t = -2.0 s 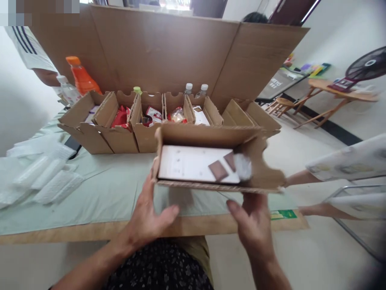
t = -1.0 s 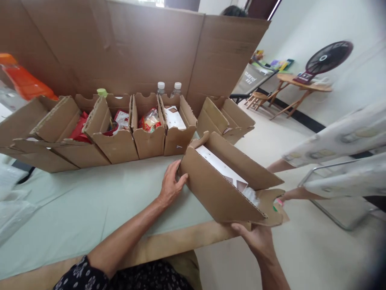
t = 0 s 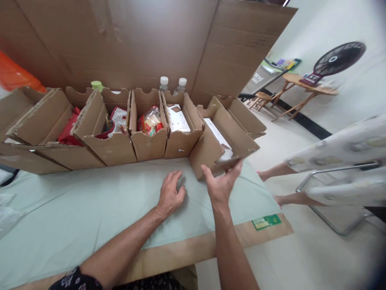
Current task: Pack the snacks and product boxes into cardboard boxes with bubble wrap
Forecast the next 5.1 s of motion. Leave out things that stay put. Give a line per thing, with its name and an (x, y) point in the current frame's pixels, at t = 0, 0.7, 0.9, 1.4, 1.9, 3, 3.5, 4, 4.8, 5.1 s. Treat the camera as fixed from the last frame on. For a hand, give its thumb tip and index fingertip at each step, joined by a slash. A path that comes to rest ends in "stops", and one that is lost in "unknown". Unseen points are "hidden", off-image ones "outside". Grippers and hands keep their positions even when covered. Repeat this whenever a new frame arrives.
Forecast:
cardboard box with white product carton: (221, 141) (207, 126) stops
cardboard box with white product carton: (182, 126) (182, 126) (182, 126) (184, 142) (229, 226) (137, 160) (129, 159) (123, 163) stops
short bubble wrap strip: outside outside outside outside outside outside outside outside (130, 227) (143, 215)
left hand: (181, 188)/(183, 173) (181, 188)/(186, 177) (181, 189)/(186, 177) (165, 181)/(159, 164) (173, 222)/(171, 190) (111, 194)/(94, 177) (115, 196)/(94, 175) outside (122, 228)/(101, 198) (108, 224)/(111, 202)
right hand: (202, 167)/(241, 158) (195, 167)/(206, 150) (197, 162)/(204, 149) (194, 158)/(190, 157) unknown

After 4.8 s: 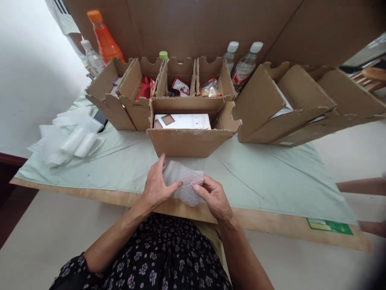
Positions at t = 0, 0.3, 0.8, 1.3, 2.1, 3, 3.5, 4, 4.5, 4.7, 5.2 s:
short bubble wrap strip: (183, 182) (193, 178) (191, 181) (166, 178) (118, 141) stops
long bubble wrap strip: hidden hidden hidden hidden (72, 140) (160, 188) (197, 192) (181, 177) (185, 177) (177, 178) (157, 190)
left hand: (177, 181)/(163, 155) (168, 175)/(168, 161) (171, 177)/(167, 158) (120, 174)/(126, 172) (67, 150)/(66, 151) (165, 201)/(162, 159) (140, 180)/(142, 180) (165, 187)/(169, 174) (153, 180)/(154, 167) (141, 176)/(138, 173) (129, 151)/(127, 140)
right hand: (194, 185)/(189, 185) (215, 177)/(211, 178) (197, 185)/(195, 183) (187, 177)/(188, 177) (125, 170)/(125, 164) (168, 196)/(167, 203) (235, 185)/(235, 185) (185, 181)/(180, 169) (237, 178)/(239, 170) (216, 170)/(217, 167) (184, 216)/(179, 197)

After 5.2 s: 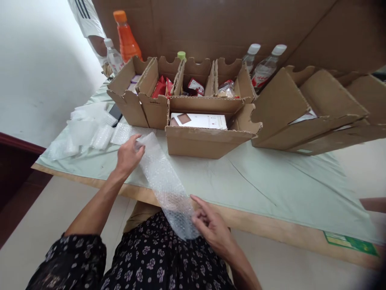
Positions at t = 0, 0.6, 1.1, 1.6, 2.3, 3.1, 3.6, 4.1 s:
long bubble wrap strip: (167, 187) (153, 165) (157, 165) (155, 175) (155, 174) (152, 187) (156, 184) (172, 184)
left hand: (143, 147)/(141, 136) (150, 188)/(149, 171) (153, 180)/(149, 163) (150, 193)/(154, 186) (149, 186)/(152, 178) (149, 188)/(151, 182) (155, 186)/(151, 179) (166, 191)/(163, 168)
right hand: (193, 215)/(188, 196) (169, 177)/(166, 170) (176, 191)/(165, 184) (165, 189)/(159, 183) (166, 187)/(161, 179) (160, 188)/(160, 183) (160, 192)/(159, 184) (169, 196)/(168, 180)

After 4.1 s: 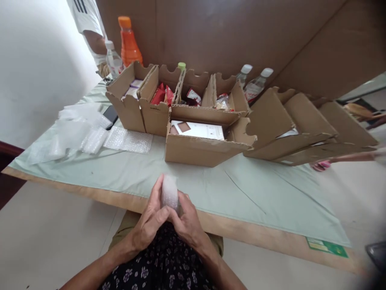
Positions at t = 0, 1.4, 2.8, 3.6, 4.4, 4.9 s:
cardboard box with white product carton: (206, 137) (206, 137) (249, 179) (280, 179) (270, 143) (270, 122)
long bubble wrap strip: (170, 193) hidden (275, 191) (281, 203) (256, 163) hidden
left hand: (165, 201)/(161, 176) (174, 184)/(179, 182) (201, 200)/(191, 164) (247, 203)/(238, 173) (229, 180)/(229, 160) (223, 183)/(227, 166)
right hand: (167, 206)/(166, 189) (231, 134)/(227, 136) (252, 216)/(258, 213) (266, 216)/(263, 211) (251, 174)/(256, 177) (240, 161)/(239, 154)

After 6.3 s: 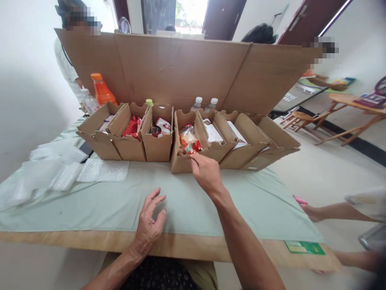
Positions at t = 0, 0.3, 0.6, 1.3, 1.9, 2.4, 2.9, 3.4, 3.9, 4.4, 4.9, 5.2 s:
cardboard box with white product carton: (216, 135) (216, 135) (216, 135) (216, 135) (216, 135) (208, 134) (210, 129) stops
cardboard box with red and clear snack bag: (188, 143) (233, 207) (243, 213) (199, 165) (199, 169) (199, 165) stops
short bubble wrap strip: (104, 171) (104, 171) (104, 171) (104, 171) (104, 171) (104, 171) (104, 171) (104, 171) (103, 168) (120, 227) (146, 199) (145, 201)
left hand: (162, 209)/(166, 198) (160, 203)/(152, 180) (188, 227)/(186, 191) (174, 189)/(163, 165) (165, 190)/(156, 169) (164, 198)/(158, 177) (163, 200)/(155, 176) (153, 201)/(148, 178) (104, 211)/(106, 201) (119, 208)/(122, 203) (137, 173)/(131, 168) (128, 215)/(131, 204)
right hand: (191, 160)/(186, 162) (293, 246)/(295, 227) (251, 255)/(255, 239) (212, 184)/(216, 183) (236, 176)/(235, 174) (181, 132)/(186, 132) (244, 152)/(242, 149) (201, 207)/(199, 203) (122, 172)/(119, 174) (136, 260)/(128, 266) (141, 267)/(140, 255) (165, 235)/(153, 231)

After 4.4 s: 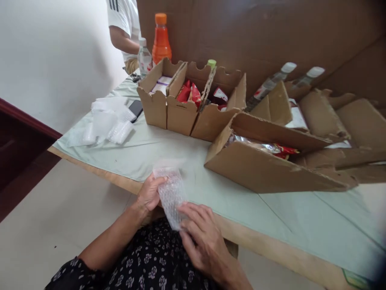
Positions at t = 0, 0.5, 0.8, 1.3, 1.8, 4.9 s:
short bubble wrap strip: (172, 193) (195, 176) (192, 177) (188, 174) (188, 170) (286, 181)
left hand: (169, 176)/(169, 172) (187, 148)/(180, 140) (176, 185)/(179, 175) (174, 193)/(179, 191) (178, 189)/(180, 178) (215, 177)/(209, 147)
right hand: (187, 227)/(181, 229) (189, 233)/(189, 223) (206, 214)/(196, 206) (196, 196)/(193, 192) (196, 196)/(189, 193) (337, 204)/(348, 190)

